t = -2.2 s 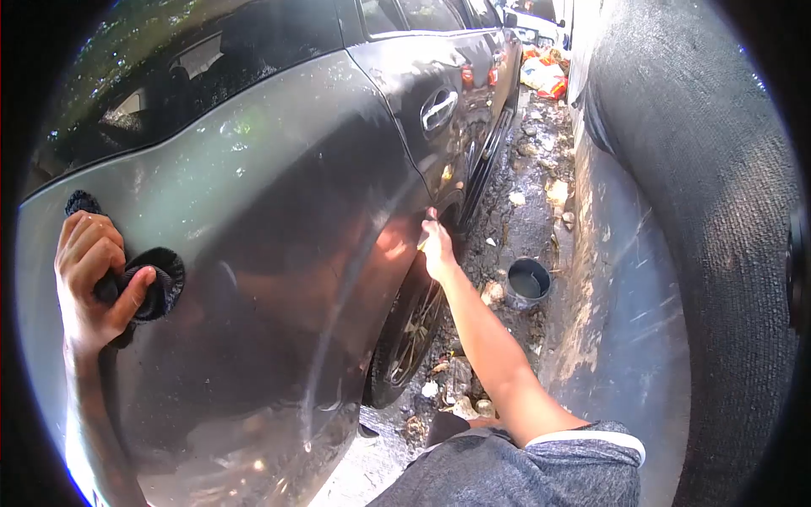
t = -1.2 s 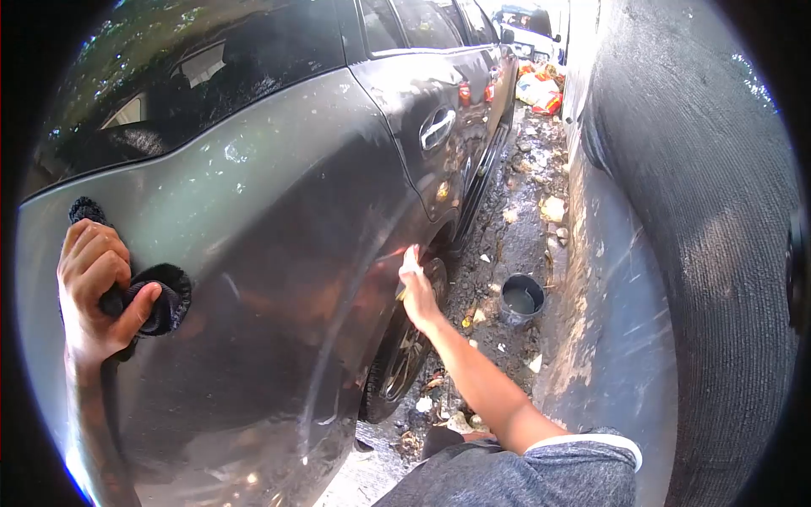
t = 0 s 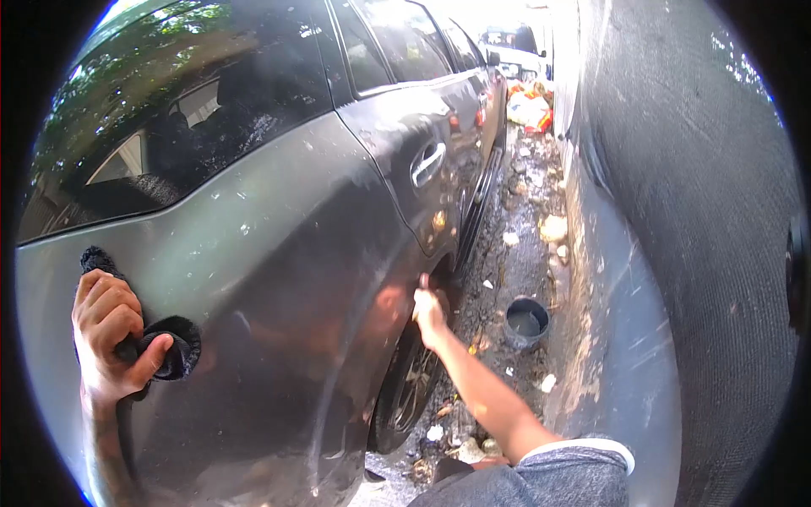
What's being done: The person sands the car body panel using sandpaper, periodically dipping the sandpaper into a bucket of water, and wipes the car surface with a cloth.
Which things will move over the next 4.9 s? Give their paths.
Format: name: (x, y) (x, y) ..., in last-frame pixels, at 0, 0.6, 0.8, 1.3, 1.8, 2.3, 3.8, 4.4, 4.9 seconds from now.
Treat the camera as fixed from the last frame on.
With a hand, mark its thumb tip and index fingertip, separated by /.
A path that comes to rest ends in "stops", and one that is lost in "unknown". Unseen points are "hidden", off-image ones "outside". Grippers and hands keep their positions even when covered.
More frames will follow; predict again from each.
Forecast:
dark microfiber cloth: (133, 337) (130, 342) (131, 344) (132, 342) (136, 339) (138, 338) (172, 318) (167, 311) (143, 330)
small dark sandpaper block: (418, 302) (431, 277) (420, 290) (409, 296) (411, 283) (420, 279) (432, 266) (437, 260) (415, 297)
left hand: (160, 332)/(124, 334) (163, 338)/(128, 340) (161, 337)/(126, 340) (164, 337)/(127, 336) (163, 334)/(129, 336) (162, 334)/(131, 337) (190, 336)/(159, 337) (183, 334)/(154, 328) (155, 331)/(126, 333)
right hand: (420, 287)/(417, 281) (425, 264)/(420, 260) (419, 277)/(425, 267) (404, 287)/(413, 264) (411, 269)/(416, 262) (421, 265)/(425, 262) (441, 253)/(444, 248) (440, 247)/(446, 239) (416, 289)/(419, 274)

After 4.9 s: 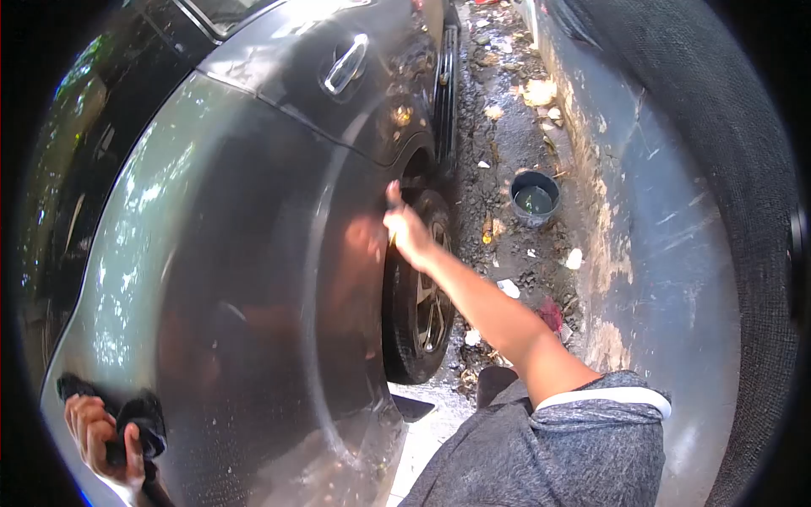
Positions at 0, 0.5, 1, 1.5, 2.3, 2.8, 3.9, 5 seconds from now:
dark microfiber cloth: (118, 425) (117, 428) (118, 431) (116, 441) (117, 436) (87, 287) (97, 468) (112, 461)
small dark sandpaper block: (390, 215) (379, 292) (391, 261) (366, 312) (329, 211) (351, 210) (344, 213) (347, 272)
left hand: (126, 419)/(110, 437) (125, 414)/(109, 434) (127, 412)/(108, 434) (132, 426)/(113, 444) (137, 426)/(119, 436) (132, 276)/(126, 272) (117, 457)/(108, 471) (135, 451)/(121, 462)
right hand: (387, 207)/(389, 186) (375, 302)/(372, 254) (383, 275)/(379, 246) (354, 317)/(355, 270) (309, 233)/(315, 188) (337, 206)/(343, 168) (328, 232)/(324, 195) (339, 277)/(335, 230)

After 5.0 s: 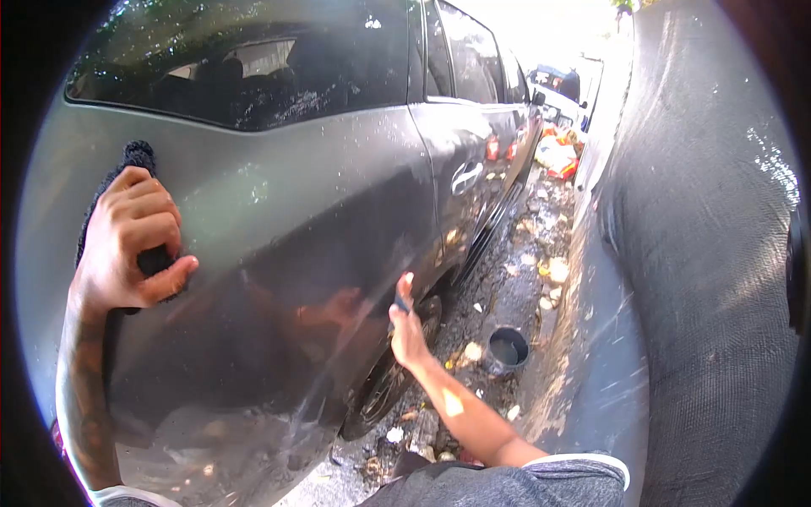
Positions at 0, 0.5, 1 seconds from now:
small dark sandpaper block: (399, 303) (422, 266) (429, 245)
right hand: (396, 301)/(408, 273) (421, 267)/(421, 257) (423, 249)/(426, 241)

